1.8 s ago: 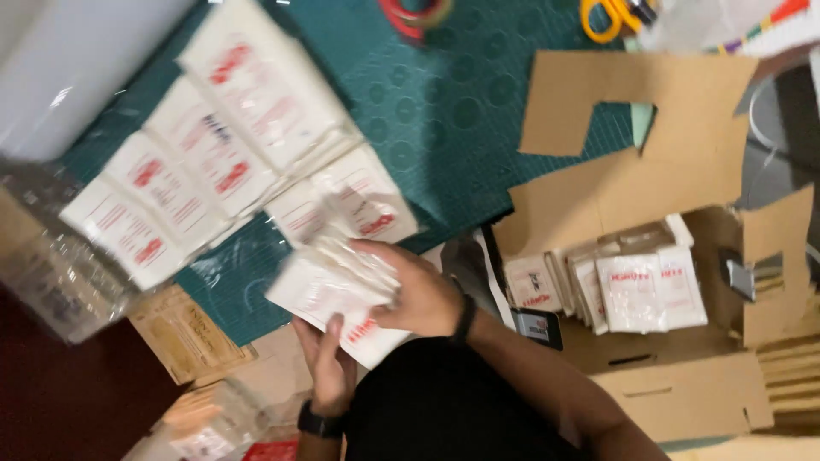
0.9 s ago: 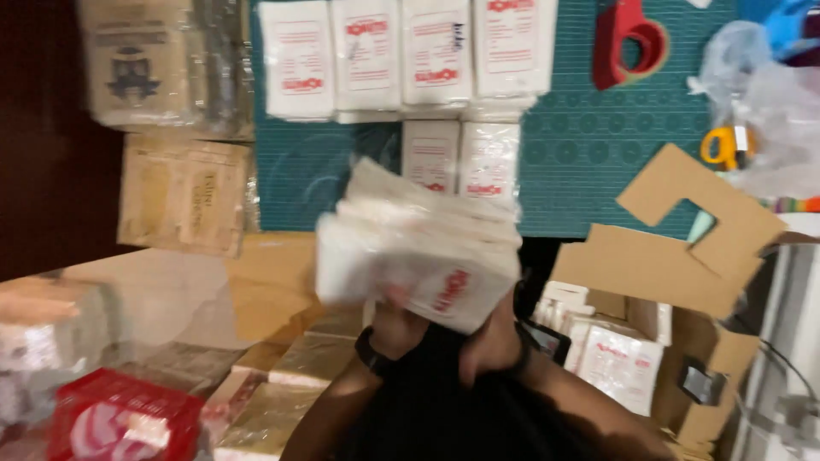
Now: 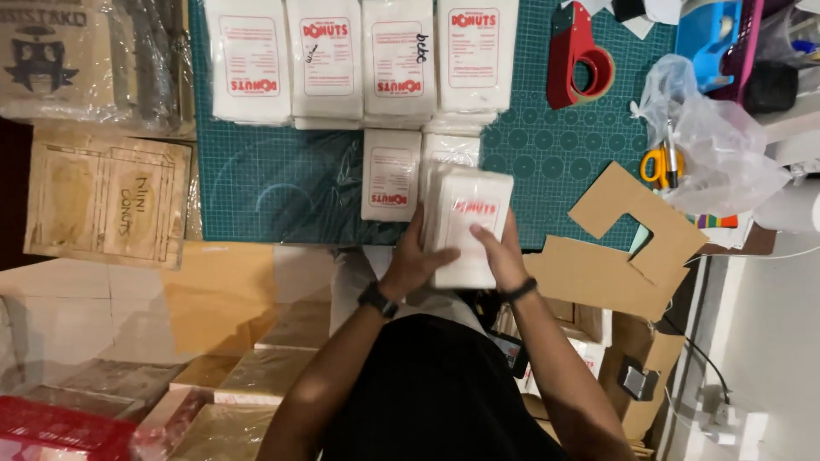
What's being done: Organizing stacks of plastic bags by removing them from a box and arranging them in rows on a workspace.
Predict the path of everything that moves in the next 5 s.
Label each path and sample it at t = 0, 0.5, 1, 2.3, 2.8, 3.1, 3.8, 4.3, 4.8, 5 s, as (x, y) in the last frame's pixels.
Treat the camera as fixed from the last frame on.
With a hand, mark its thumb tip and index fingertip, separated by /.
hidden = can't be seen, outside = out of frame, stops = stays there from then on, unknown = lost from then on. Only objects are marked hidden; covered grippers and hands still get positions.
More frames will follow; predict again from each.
stack of white DONUTS bags: (468, 228) (459, 171) stops
stack of white DONUTS bags: (569, 359) (569, 359) (569, 359) (569, 359) (569, 359) (552, 350) (532, 347) (519, 333) (539, 363) (493, 347)
left hand: (468, 254)/(434, 198) (454, 186)/(434, 173) (453, 184)/(421, 156) (380, 265)/(365, 234) (385, 283)/(371, 248) (396, 293)/(382, 254) (398, 299)/(390, 260) (417, 299)/(413, 261) (496, 372)/(519, 324) (456, 339)/(479, 302)
right hand: (469, 224)/(497, 194) (447, 163)/(476, 149) (447, 165)/(470, 152) (515, 361)/(563, 354) (516, 342)/(566, 350) (520, 345)/(564, 346) (508, 348)/(542, 349) (508, 342)/(526, 339) (585, 439)/(598, 378) (557, 346)/(570, 343)

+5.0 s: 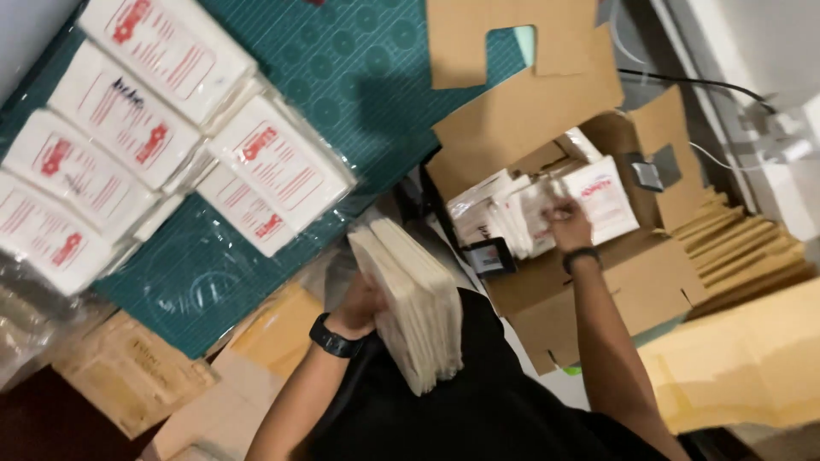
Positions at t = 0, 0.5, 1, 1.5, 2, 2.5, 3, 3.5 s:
stack of white DONUTS bags: (410, 302) (380, 324) (384, 324) (375, 332) (322, 365) (254, 441) (191, 326) (237, 219)
small bundle of white DONUTS bags: (538, 215) (538, 215) (531, 213) (547, 209) (449, 256) (341, 358) hidden hidden
left hand: (399, 305)/(405, 252) (388, 320)/(404, 294) (384, 310)/(407, 292) (374, 319)/(396, 292) (345, 333)/(353, 301) (316, 359)/(321, 336) (236, 306)/(220, 277) (247, 219)/(210, 209)
right hand: (543, 210)/(557, 195) (505, 219)/(523, 183) (521, 219)/(522, 192) (542, 213)/(550, 198) (444, 235)/(456, 196) (268, 332)/(251, 316) (224, 300)/(205, 238) (280, 169)/(279, 126)

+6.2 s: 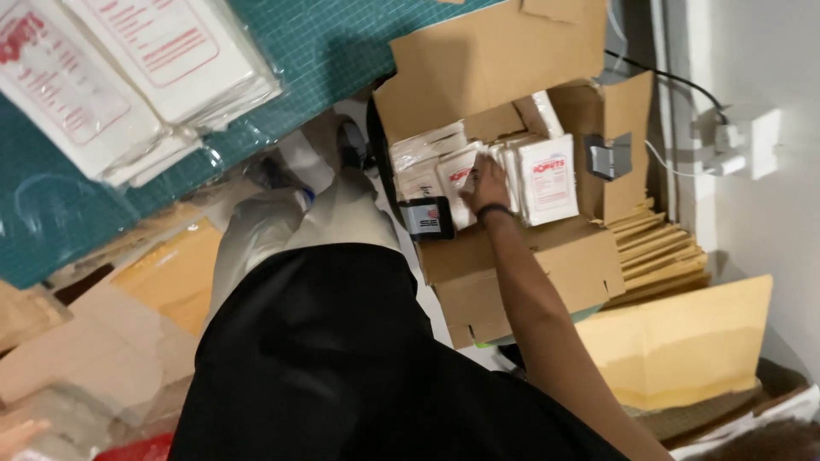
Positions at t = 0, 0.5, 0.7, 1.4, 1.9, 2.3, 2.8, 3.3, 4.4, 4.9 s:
thick stack of DONUTS bags marked bebe: (466, 182) (471, 187) (473, 182) (514, 228) (403, 312) (306, 283) (173, 330) outside outside outside
thin pack of DONUTS bags marked bebe: hidden hidden hidden (417, 184) (417, 184) (417, 184) (417, 184) hidden (492, 193) outside
right hand: (462, 195)/(485, 158) (465, 185)/(474, 138) (470, 191)/(473, 144) (522, 260)/(541, 222) (438, 350)/(474, 289) (353, 356)/(391, 257) (462, 187)/(471, 185) (422, 243)/(421, 248) (512, 193)/(540, 196) (47, 229)/(85, 176)

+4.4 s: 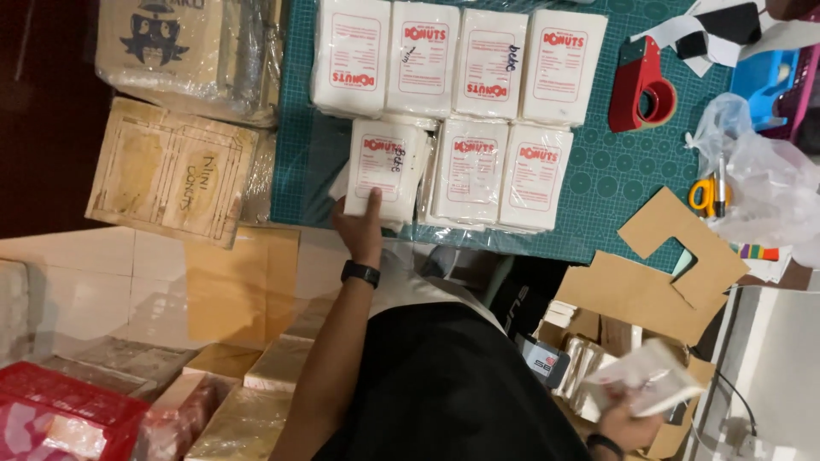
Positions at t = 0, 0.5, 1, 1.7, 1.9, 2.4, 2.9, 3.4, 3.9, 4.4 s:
thick stack of DONUTS bags marked bebe: (384, 170) (379, 159) (380, 161) (365, 164) (363, 163) (378, 162) (378, 165) (384, 166) (393, 169) (397, 170)
thin pack of DONUTS bags marked bebe: (644, 379) (409, 213) (371, 178) (355, 180) (354, 179) (375, 170) (377, 174) (385, 175) (395, 172) (399, 172)
left hand: (380, 189)/(365, 189) (367, 179)/(357, 168) (372, 174)/(356, 166) (361, 172)/(340, 150) (358, 171)/(340, 151) (383, 176)/(352, 150) (376, 169)/(359, 148) (377, 182)/(367, 154) (386, 175)/(364, 150) (392, 181)/(364, 156)
right hand: (629, 386)/(647, 400) (414, 226)/(447, 214) (371, 189)/(401, 179) (348, 182)/(380, 170) (350, 186)/(380, 176) (374, 179)/(408, 161) (382, 238)/(392, 236) (385, 234)/(391, 235) (403, 200)/(401, 205) (456, 214)/(471, 223)

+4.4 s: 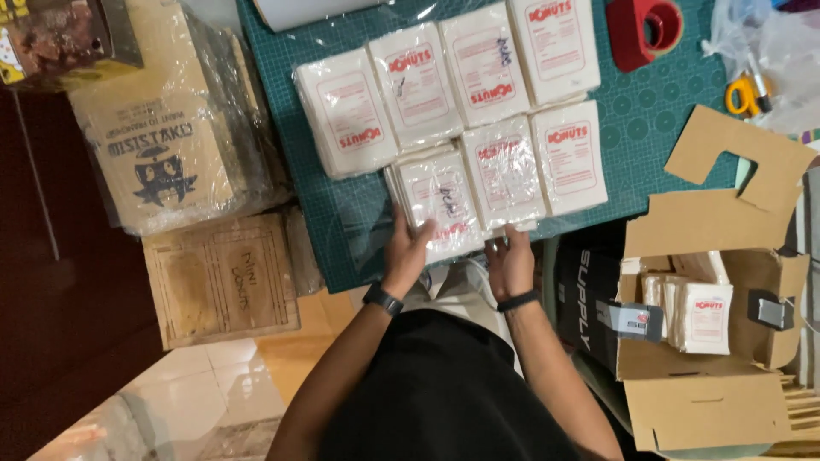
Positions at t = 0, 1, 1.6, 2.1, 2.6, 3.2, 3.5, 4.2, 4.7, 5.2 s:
stack of white DONUTS bags: hidden hidden hidden (650, 262) (650, 262) (654, 266) outside (485, 336) (536, 331) (542, 374)
small bundle of DONUTS bags marked bebe: hidden hidden hidden (628, 291) (628, 291) (628, 291) (628, 291) (580, 291) (659, 303) (630, 309)
left hand: (438, 220)/(396, 203) (418, 43)/(408, 24) (431, 55)/(425, 25) (474, 243)/(454, 223) (530, 271)/(514, 252) (540, 288)/(527, 269) (688, 308)/(684, 264) (477, 364)/(476, 339) (442, 374)/(455, 347) (450, 329)/(485, 309)
right hand: (506, 221)/(518, 219) (446, 251)/(440, 251) (471, 259)/(459, 261) (699, 315)/(696, 322) (623, 255)/(632, 250) (638, 255)/(642, 265) (786, 335)/(817, 318) (577, 296)/(601, 286) (649, 313)/(674, 308) (610, 298)/(617, 278)

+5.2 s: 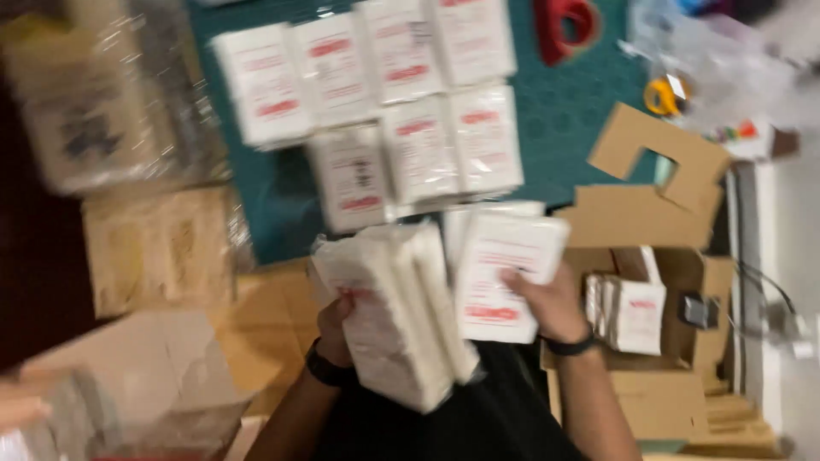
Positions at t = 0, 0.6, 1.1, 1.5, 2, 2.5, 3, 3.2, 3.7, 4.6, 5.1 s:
stack of white DONUTS bags: (391, 314) (162, 330) (175, 212) (176, 193) (186, 184) (201, 197) (193, 195) (202, 190) (211, 178) (242, 174) (245, 164)
small bundle of DONUTS bags marked bebe: (506, 273) (288, 289) hidden hidden hidden hidden hidden hidden hidden hidden hidden
left hand: (344, 288)/(383, 272) (264, 314)/(264, 282) (246, 205)/(249, 186) (250, 195)/(256, 180) (261, 186)/(246, 163) (266, 196)/(245, 176) (254, 190)/(239, 174) (250, 176)/(244, 170) (241, 167)/(234, 154) (249, 185)/(237, 171) (253, 178)/(243, 156)
right hand: (493, 264)/(509, 250) (297, 274)/(299, 232) (250, 206)/(290, 158) (256, 190)/(295, 149) (276, 211)/(291, 158) (273, 222)/(292, 165) (257, 222)/(281, 165) (263, 210)/(285, 155) (282, 228)/(250, 213) (501, 133)/(524, 117) (478, 129)/(487, 114)

